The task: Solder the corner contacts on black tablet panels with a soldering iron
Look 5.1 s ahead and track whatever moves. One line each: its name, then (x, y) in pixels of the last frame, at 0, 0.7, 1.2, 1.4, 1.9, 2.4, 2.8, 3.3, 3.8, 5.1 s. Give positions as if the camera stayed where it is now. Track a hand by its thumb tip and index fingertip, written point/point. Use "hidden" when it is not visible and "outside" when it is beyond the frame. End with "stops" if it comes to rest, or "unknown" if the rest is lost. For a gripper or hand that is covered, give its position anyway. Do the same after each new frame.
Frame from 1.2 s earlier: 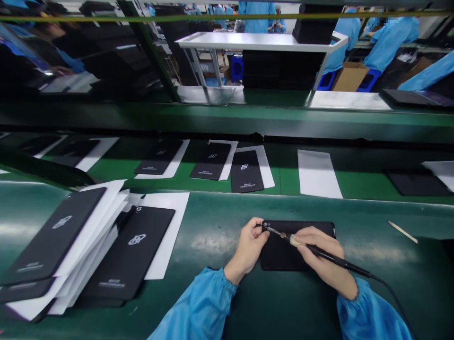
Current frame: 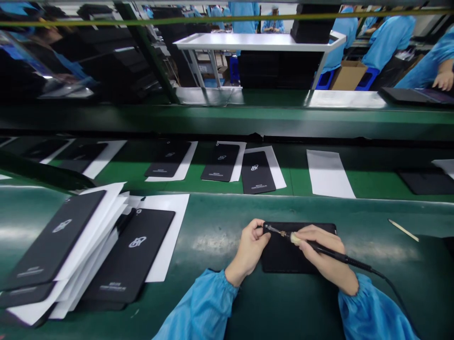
soldering iron: (316, 246) (318, 255) (316, 258) (317, 259) (427, 224) (442, 233) (433, 231) (413, 227) (394, 224) (318, 242)
black tablet panel: (299, 247) (299, 246) (299, 246) (299, 245) (330, 216) (374, 191) stops
black tablet panel: (258, 172) (258, 172) (258, 172) (258, 172) (258, 172) (288, 167) (291, 162) (272, 188) (267, 225) (289, 234)
left hand: (275, 234)/(267, 230) (275, 233)/(266, 229) (275, 233)/(266, 229) (273, 233)/(265, 228) (297, 203)/(288, 203) (302, 188)/(289, 170) (299, 181)/(285, 167) (259, 205)/(250, 212) (233, 221)/(229, 224) (271, 228)/(267, 223)
right hand: (301, 241)/(295, 240) (304, 246)/(299, 245) (302, 247)/(295, 245) (307, 247)/(301, 245) (427, 215)/(413, 211) (444, 225)/(431, 221) (434, 222)/(422, 218) unknown

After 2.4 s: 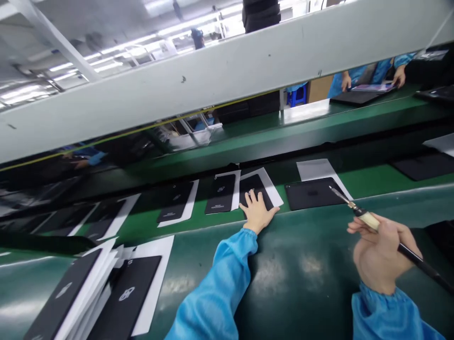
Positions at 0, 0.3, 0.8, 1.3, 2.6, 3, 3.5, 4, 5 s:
soldering iron: (384, 233) (379, 232) (362, 232) (346, 231) (277, 265) (274, 266) (273, 267) (269, 262) (270, 268)
black tablet panel: (254, 192) (253, 187) (231, 218) (240, 254) (235, 265) (237, 264) (238, 266) (238, 268) (243, 267)
left hand: (278, 207)/(263, 191) (269, 201)/(257, 190) (222, 237)/(221, 245) (211, 256)/(207, 260) (241, 257)/(240, 252) (242, 259)/(240, 254) stops

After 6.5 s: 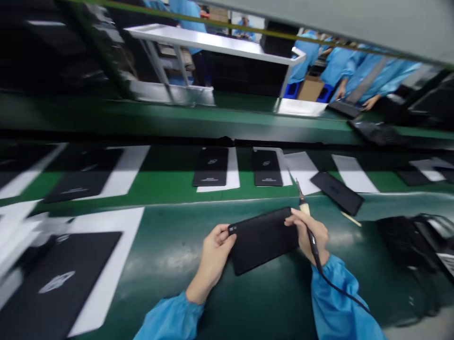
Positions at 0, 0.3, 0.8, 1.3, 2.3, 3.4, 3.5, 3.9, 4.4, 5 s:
soldering iron: (308, 222) (347, 197) (314, 203) (351, 183) (320, 169) (321, 196) (306, 209) (306, 217) (287, 244) (278, 248)
black tablet panel: (337, 193) (339, 187) (371, 175) stops
black tablet panel: (264, 240) (269, 241) (274, 245) (320, 178) (328, 172) (321, 187) stops
black tablet panel: (267, 167) (267, 167) (267, 167) (267, 167) (267, 167) (281, 220) (269, 238) (262, 245) stops
left hand: (242, 235)/(236, 230) (242, 233)/(236, 229) (243, 234)/(239, 231) (241, 232)/(239, 226) (240, 233)/(240, 230) (230, 232)/(229, 222) (234, 234)/(236, 225) (242, 238)/(239, 228) (242, 238)/(236, 232) (242, 238)/(236, 232)
right hand: (301, 221)/(295, 212) (335, 198)/(334, 194) (303, 202)/(298, 199) (340, 178)/(337, 178) (310, 171)/(315, 168) (311, 197)/(309, 198) (299, 209)/(298, 213) (294, 216)/(292, 199) (273, 241)/(268, 239) (266, 248)/(259, 247)

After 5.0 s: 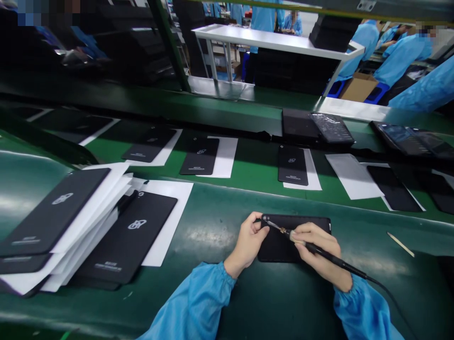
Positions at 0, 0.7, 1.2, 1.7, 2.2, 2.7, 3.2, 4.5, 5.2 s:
soldering iron: (312, 246) (319, 244) (318, 243) (317, 245) (318, 251) (313, 250) (303, 261) (334, 181) (344, 183)
black tablet panel: (294, 239) (296, 239) (298, 241) (298, 240) (297, 237) (297, 237) (298, 234) (409, 187) (409, 187)
black tablet panel: (292, 164) (292, 164) (292, 164) (292, 164) (292, 164) (292, 164) (292, 164) (329, 166) (336, 168)
right hand: (299, 244)/(292, 241) (302, 240)/(296, 237) (303, 240)/(296, 237) (301, 241)/(294, 237) (304, 241)/(301, 239) (299, 242)/(295, 240) (294, 252)/(291, 246) (319, 181)/(328, 178) (328, 184)/(338, 182)

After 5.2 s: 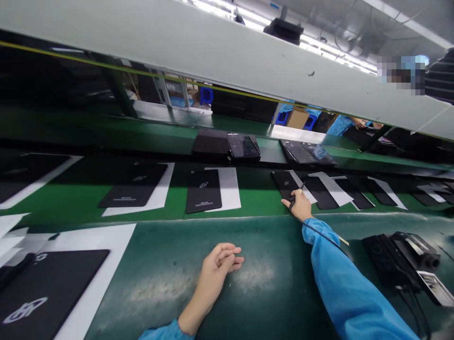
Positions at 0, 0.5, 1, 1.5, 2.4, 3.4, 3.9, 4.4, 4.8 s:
soldering iron: (296, 196) (314, 189) (292, 226) (293, 241) (273, 263) (274, 256) (276, 255) (272, 258) (274, 267)
black tablet panel: (286, 185) (301, 181) (248, 257) (244, 260) (242, 260) (246, 261) (247, 260) stops
left hand: (237, 253)/(233, 250) (238, 253)/(234, 250) (223, 246)/(223, 239) (231, 251)/(225, 248) stops
right hand: (285, 199)/(292, 196) (311, 187)/(308, 185) (282, 221)/(280, 223) (279, 235)/(279, 221) (259, 264)/(252, 262) (260, 257)/(251, 256) (260, 257)/(252, 254) (259, 258)/(252, 256) (262, 262)/(254, 260)

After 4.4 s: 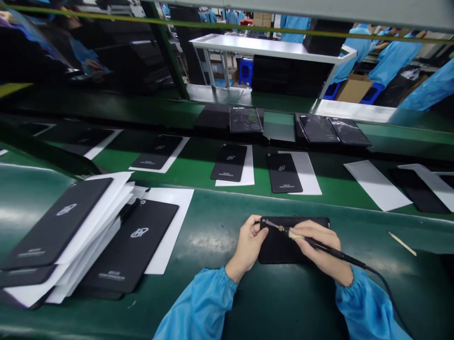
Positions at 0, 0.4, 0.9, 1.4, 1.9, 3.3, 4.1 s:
soldering iron: (314, 243) (316, 252) (309, 256) (321, 224) (420, 201) (349, 181) (340, 223)
black tablet panel: (294, 240) (295, 239) (295, 239) (295, 238) (367, 192) (385, 194) (385, 194)
black tablet panel: (284, 173) (284, 173) (284, 173) (284, 173) (284, 173) (321, 172) (284, 240)
left hand: (273, 228)/(266, 224) (272, 228)/(265, 224) (272, 228)/(265, 224) (272, 227)/(267, 223) (268, 228)/(264, 233) (262, 224)/(260, 239) (266, 224)/(263, 219)
right hand: (299, 239)/(292, 235) (301, 243)/(294, 239) (295, 247)/(289, 243) (313, 224)/(306, 217) (402, 196)/(401, 192) (346, 176)/(343, 171) (327, 216)/(325, 203)

